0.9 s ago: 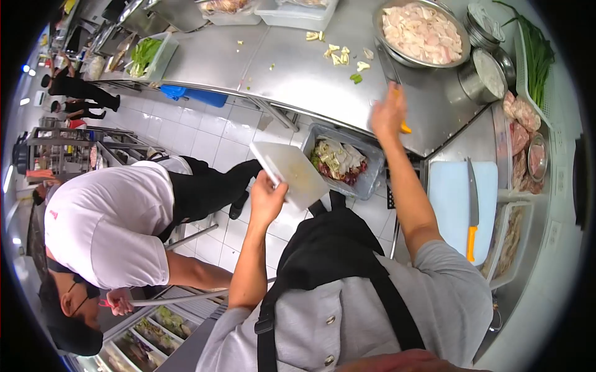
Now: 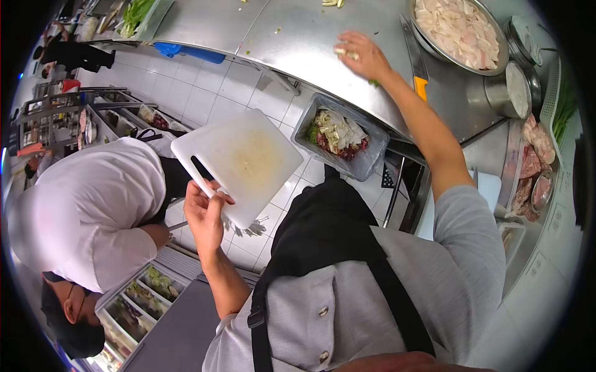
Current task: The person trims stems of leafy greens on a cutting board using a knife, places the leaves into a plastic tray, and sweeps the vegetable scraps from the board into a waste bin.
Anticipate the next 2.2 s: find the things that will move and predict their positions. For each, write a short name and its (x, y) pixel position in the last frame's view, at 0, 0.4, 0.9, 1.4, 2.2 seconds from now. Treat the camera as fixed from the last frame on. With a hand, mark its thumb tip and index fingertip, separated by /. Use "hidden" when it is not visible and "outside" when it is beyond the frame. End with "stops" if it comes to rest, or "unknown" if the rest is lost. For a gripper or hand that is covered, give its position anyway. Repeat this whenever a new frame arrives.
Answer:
white plastic cutting board: (240, 166) (234, 166) (238, 166) (203, 166) (322, 32)
pile of chopped vegetable scraps: (348, 54) (337, 126) hidden hidden hidden
small bunch of pale stem ends: (332, 3) (332, 3) (292, 4) hidden hidden
left hand: (219, 193)/(213, 186) (217, 195)/(211, 186) (230, 200)/(222, 191) (176, 217)/(168, 208) (281, 45)/(268, 37)
right hand: (341, 56)/(338, 49) (334, 130)/(330, 114) (287, 9)/outside (245, 43)/(241, 41) (410, 140)/(412, 134)

